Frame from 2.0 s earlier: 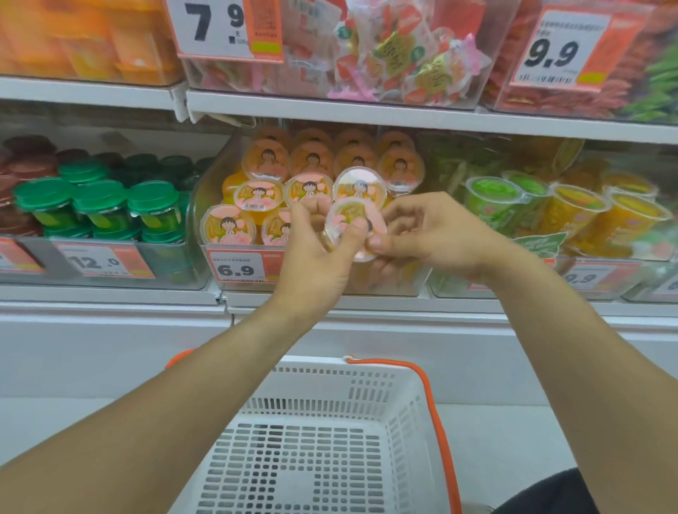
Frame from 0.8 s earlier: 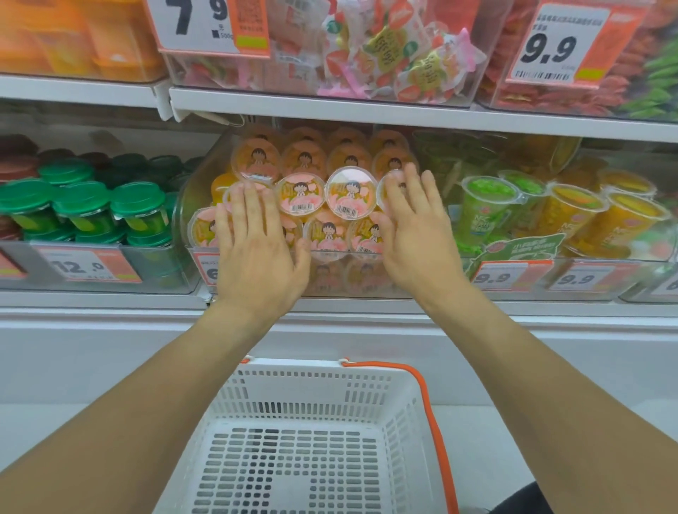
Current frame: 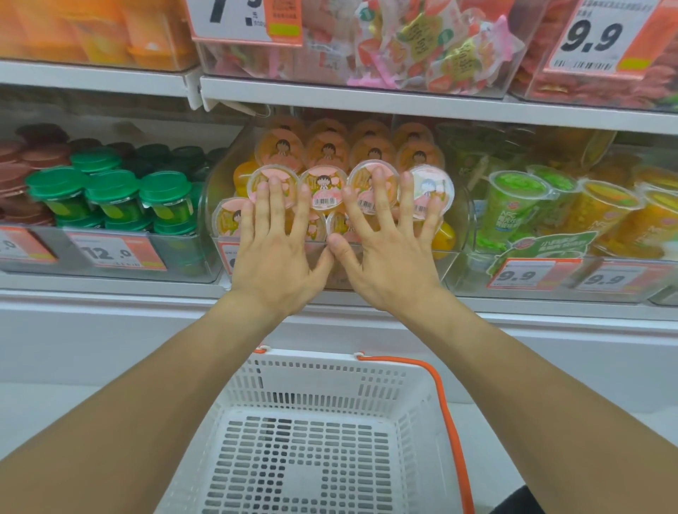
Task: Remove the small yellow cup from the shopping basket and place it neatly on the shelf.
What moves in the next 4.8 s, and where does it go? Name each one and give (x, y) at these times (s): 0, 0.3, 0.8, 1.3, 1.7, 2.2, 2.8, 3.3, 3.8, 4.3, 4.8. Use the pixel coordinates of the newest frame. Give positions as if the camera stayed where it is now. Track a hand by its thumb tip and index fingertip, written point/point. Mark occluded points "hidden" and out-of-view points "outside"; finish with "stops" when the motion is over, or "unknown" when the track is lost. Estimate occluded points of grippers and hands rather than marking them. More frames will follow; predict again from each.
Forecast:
left hand: (331, 242)/(300, 183) (334, 252)/(320, 183) (347, 269)/(333, 196) (335, 278)/(327, 201) (299, 278)/(254, 213) (287, 271)/(253, 221) (326, 273)/(318, 229) (331, 273)/(332, 214) (327, 286)/(328, 217) (304, 250)/(272, 187) (301, 267)/(271, 192)
right hand: (335, 234)/(350, 186) (347, 229)/(364, 179) (356, 240)/(362, 191) (372, 253)/(373, 206) (391, 283)/(421, 233) (393, 276)/(407, 234) (319, 260)/(329, 248) (327, 254)/(333, 257) (358, 230)/(357, 203) (312, 241)/(322, 198) (323, 241)/(337, 193)

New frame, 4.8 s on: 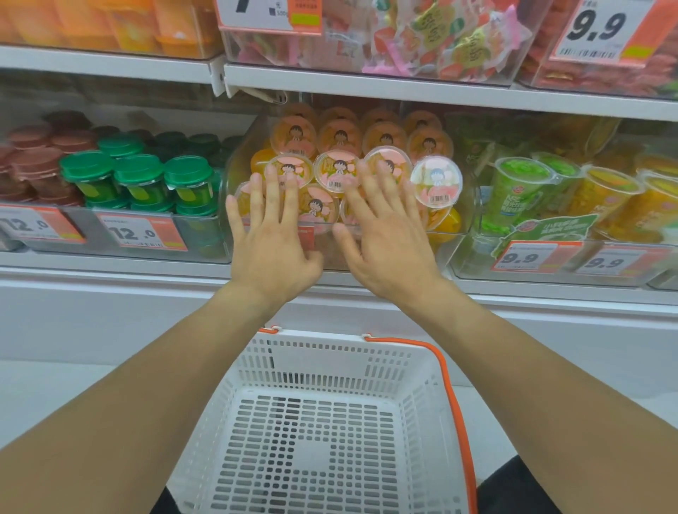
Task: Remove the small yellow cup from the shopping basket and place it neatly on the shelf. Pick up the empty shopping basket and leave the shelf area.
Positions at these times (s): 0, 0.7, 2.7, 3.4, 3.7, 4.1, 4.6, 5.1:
left hand: (315, 247)/(288, 175) (286, 301)/(287, 299) unknown
right hand: (337, 222)/(350, 177) (392, 320)/(393, 323) unknown

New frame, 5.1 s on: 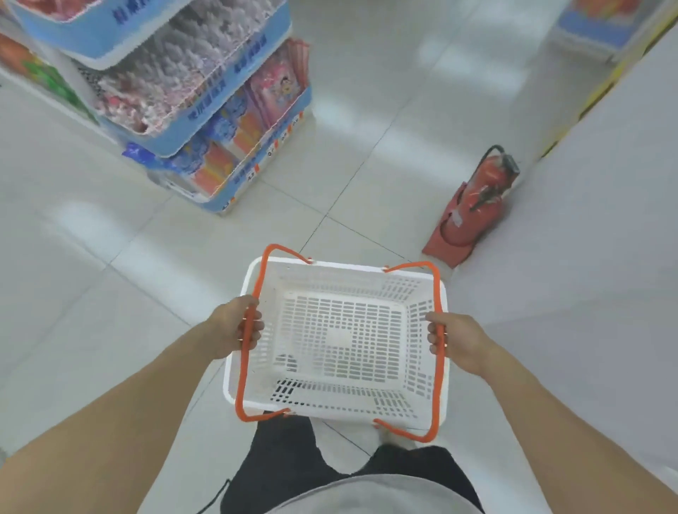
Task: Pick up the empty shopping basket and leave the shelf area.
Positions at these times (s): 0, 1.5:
white shopping basket with orange handles: (338, 339) (414, 268)
left hand: (259, 307)/(259, 320) (431, 228)/(438, 225)
right hand: (428, 320)/(428, 323) (385, 323)/(387, 325)

